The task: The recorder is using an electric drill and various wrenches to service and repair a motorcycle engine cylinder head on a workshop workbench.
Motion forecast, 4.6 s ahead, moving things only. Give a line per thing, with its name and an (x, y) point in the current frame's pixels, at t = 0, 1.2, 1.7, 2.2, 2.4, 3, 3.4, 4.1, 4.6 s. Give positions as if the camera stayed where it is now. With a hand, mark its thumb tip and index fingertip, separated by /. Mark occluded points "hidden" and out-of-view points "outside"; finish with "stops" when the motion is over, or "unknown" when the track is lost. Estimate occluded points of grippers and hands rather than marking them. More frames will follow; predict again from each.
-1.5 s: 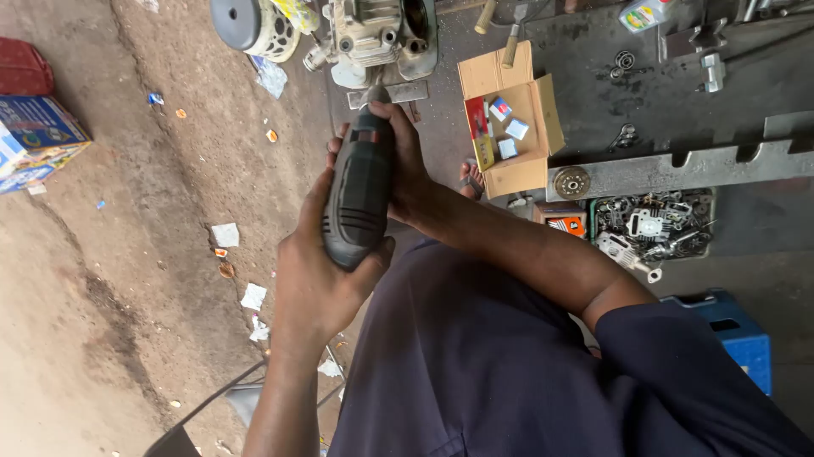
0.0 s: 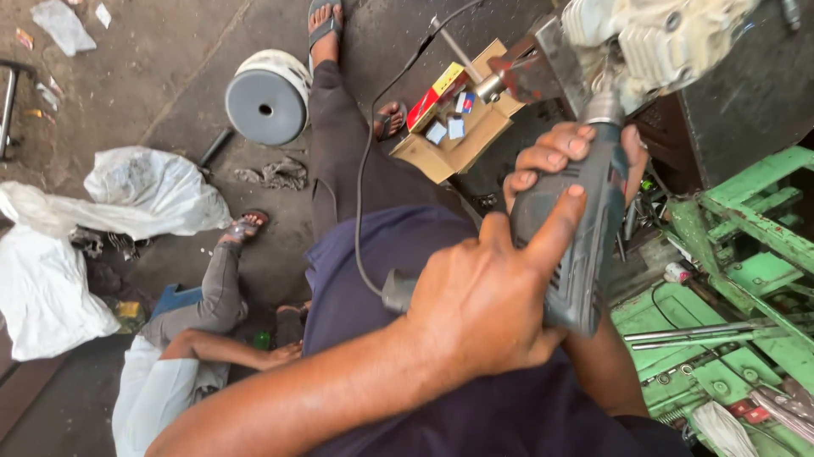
grey-blue electric drill: (579, 216) (580, 198) (579, 191) (582, 184) (580, 187) (590, 186) (588, 183) (582, 174) (578, 157)
left hand: (549, 335)/(569, 188) (542, 301)/(566, 166) (543, 297)/(562, 152) (535, 284)/(566, 150) (537, 279)/(564, 151) (546, 271)/(575, 145) (546, 277)/(574, 144) (541, 270)/(569, 138) (544, 256)/(563, 131)
right hand: (636, 130)/(591, 152) (633, 114)/(597, 135) (623, 106)/(593, 124) (630, 102)/(600, 122) (628, 103)/(597, 124) (637, 103)/(609, 124) (639, 100)/(609, 129) (630, 94)/(599, 117) (613, 93)/(587, 108)

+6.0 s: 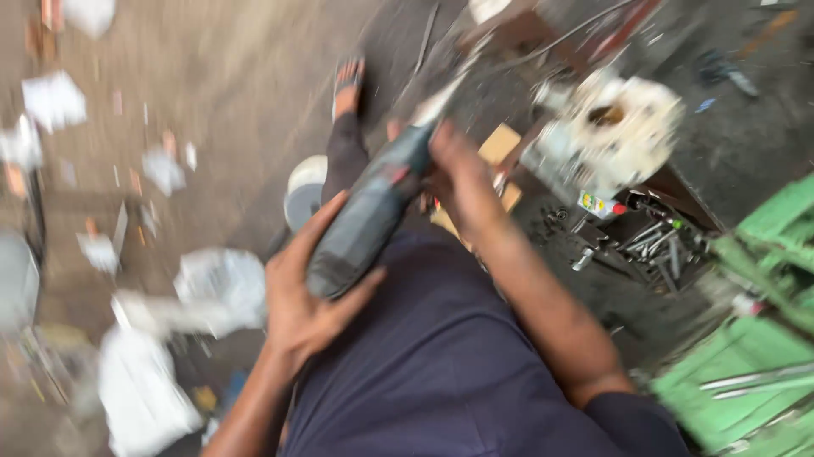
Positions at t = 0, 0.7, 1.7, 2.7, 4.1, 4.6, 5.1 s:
grey-blue electric drill: (371, 209) outside outside stops
dirty grey-white rag: hidden hidden outside (737, 121) (748, 98) stops
left hand: (379, 275)/(342, 196) outside outside outside outside outside outside
right hand: (445, 131)/(420, 118) outside outside outside outside (806, 112)/(792, 121) outside

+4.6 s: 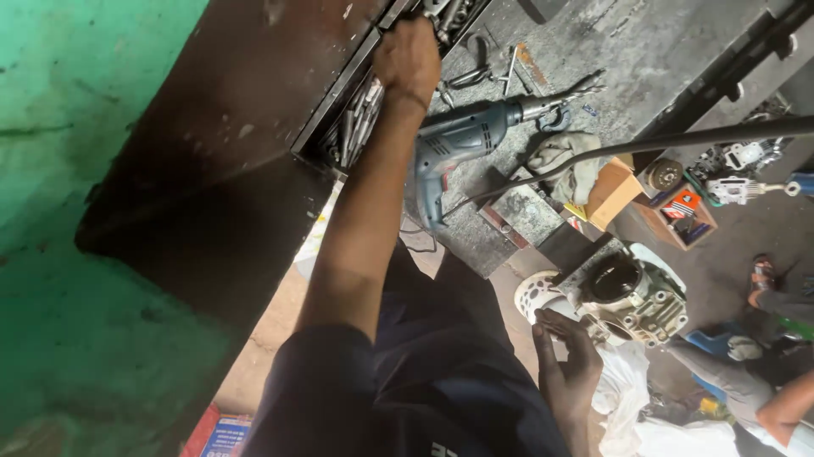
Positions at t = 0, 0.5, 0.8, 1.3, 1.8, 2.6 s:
steel pliers: hidden (453, 50) (452, 28) hidden hidden hidden
left hand: (423, 39)/(422, 42) (429, 95)/(429, 99) (421, 61)/(416, 65) (458, 131)/(456, 127) outside (366, 230)/(376, 222)
right hand: (539, 327)/(548, 314) (537, 317)/(547, 302) (530, 319)/(540, 303) (591, 315)/(601, 308) (589, 323)/(607, 317) (575, 335)/(593, 328)

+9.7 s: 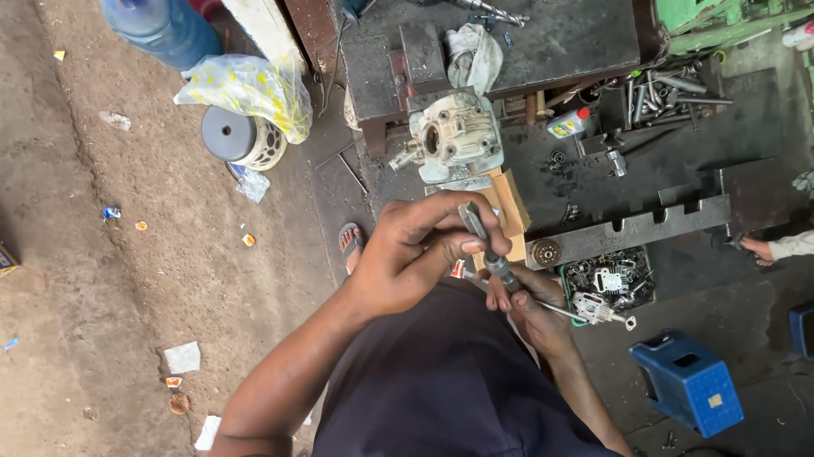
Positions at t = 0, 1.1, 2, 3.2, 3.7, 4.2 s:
T-handle tap wrench with thread tap: (499, 264) (533, 281) (547, 285) (497, 237) (555, 242) (592, 246)
left hand: (473, 237)/(490, 215) (528, 244)/(545, 262) (569, 268)/(574, 264) (491, 196)/(477, 187) (398, 226)/(389, 225) (357, 274)/(346, 275)
right hand: (522, 298)/(492, 272) (524, 305)/(538, 276) (535, 306)/(548, 271) (505, 268)/(505, 249) unknown

